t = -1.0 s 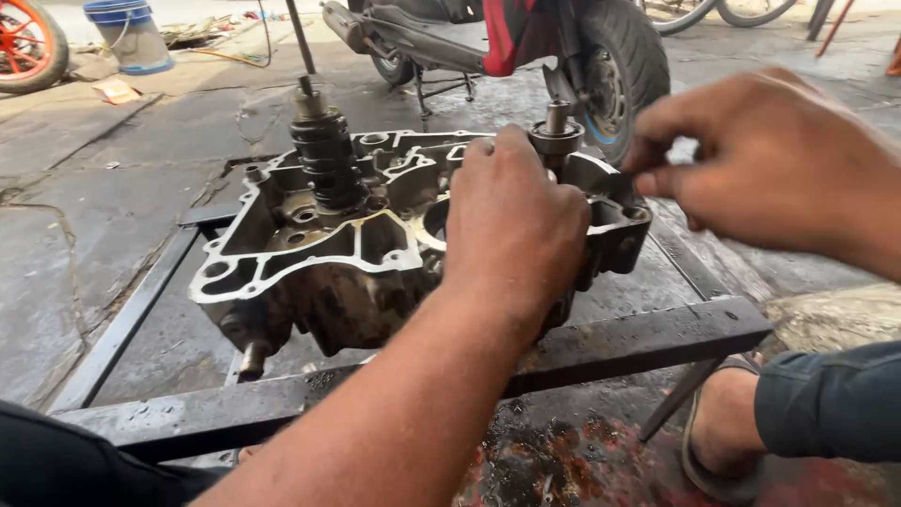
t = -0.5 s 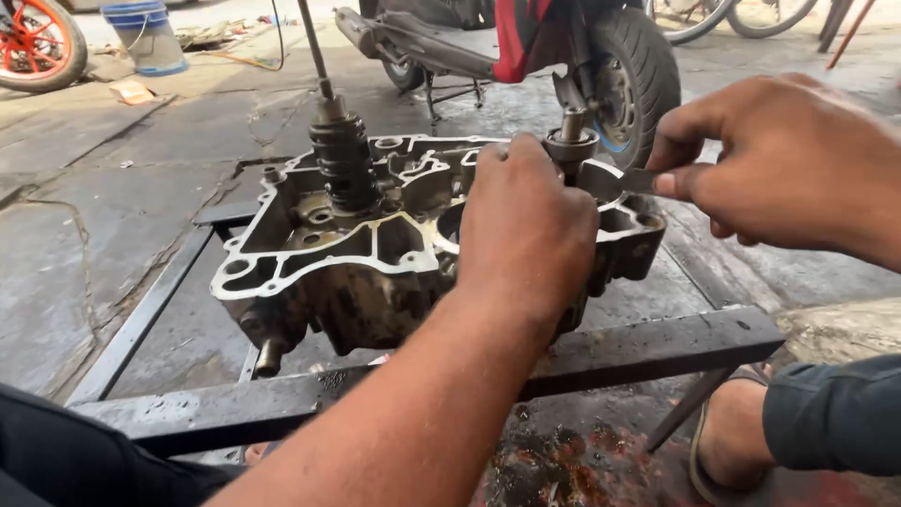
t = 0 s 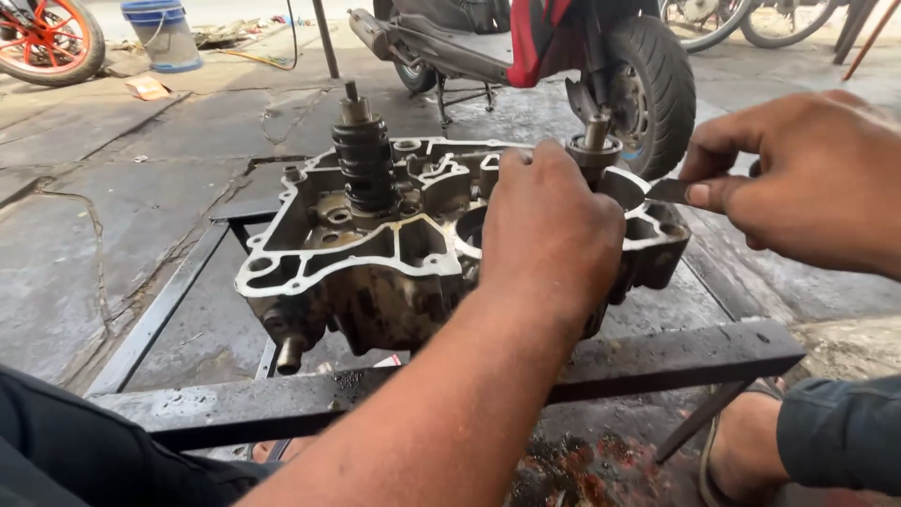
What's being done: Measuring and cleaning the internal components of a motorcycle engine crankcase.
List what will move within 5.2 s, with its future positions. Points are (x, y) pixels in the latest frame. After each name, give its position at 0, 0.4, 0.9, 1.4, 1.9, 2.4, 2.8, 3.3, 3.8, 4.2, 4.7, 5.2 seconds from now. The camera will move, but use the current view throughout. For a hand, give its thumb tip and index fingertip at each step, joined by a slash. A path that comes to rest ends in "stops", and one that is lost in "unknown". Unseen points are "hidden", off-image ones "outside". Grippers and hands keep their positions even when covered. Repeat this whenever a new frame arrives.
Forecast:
small dark scraper blade: (670, 190) (670, 203) (690, 211) (709, 217) (714, 214) (706, 210) (695, 209) (681, 246) (656, 234) (656, 210) (674, 206) (677, 200)
left hand: (588, 196)/(568, 179) (590, 192)/(564, 167) (599, 174)/(568, 180) (596, 178)/(570, 176) (589, 176)/(563, 174) (584, 178)/(557, 177) (577, 164)/(556, 160) (574, 171)/(548, 172) (541, 104)/(515, 124) (534, 90)/(508, 117) (534, 138)/(525, 140) (512, 90)/(501, 119)
right hand: (696, 196)/(696, 197) (697, 211)/(702, 215) (727, 213)/(722, 210) (742, 221)/(735, 219) (745, 221)/(739, 218) (745, 220)/(740, 226) (731, 215)/(732, 218) (713, 262)/(718, 266) (700, 240)/(702, 244) (679, 215)/(690, 215) (691, 213)/(703, 221) (694, 211)/(719, 230)

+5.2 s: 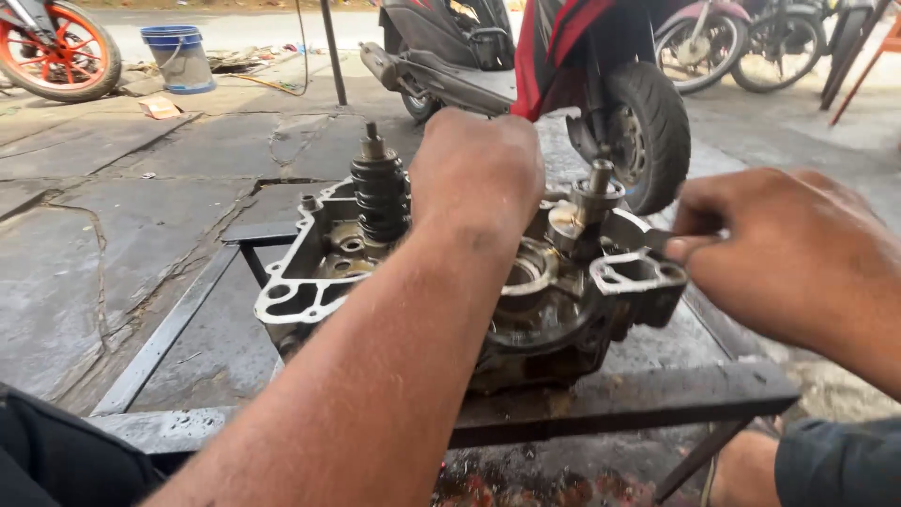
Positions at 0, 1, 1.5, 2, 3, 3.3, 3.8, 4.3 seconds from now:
small dark scraper blade: (657, 241) (611, 260) (638, 262) (633, 263) (646, 262) (638, 233) (636, 231) (602, 262)
left hand: (504, 136)/(493, 160) (481, 127)/(449, 144) (477, 105)/(450, 125) (447, 69)/(423, 96) (475, 127)/(442, 144) (459, 114)/(433, 132) (447, 98)/(417, 117) (428, 97)/(424, 138)
right hand: (673, 252)/(697, 271) (624, 272)/(636, 268) (667, 282)/(681, 289) (653, 246)/(666, 248) (667, 270)/(672, 265) (651, 241)/(662, 243) (663, 241)/(653, 228) (626, 265)/(621, 259)

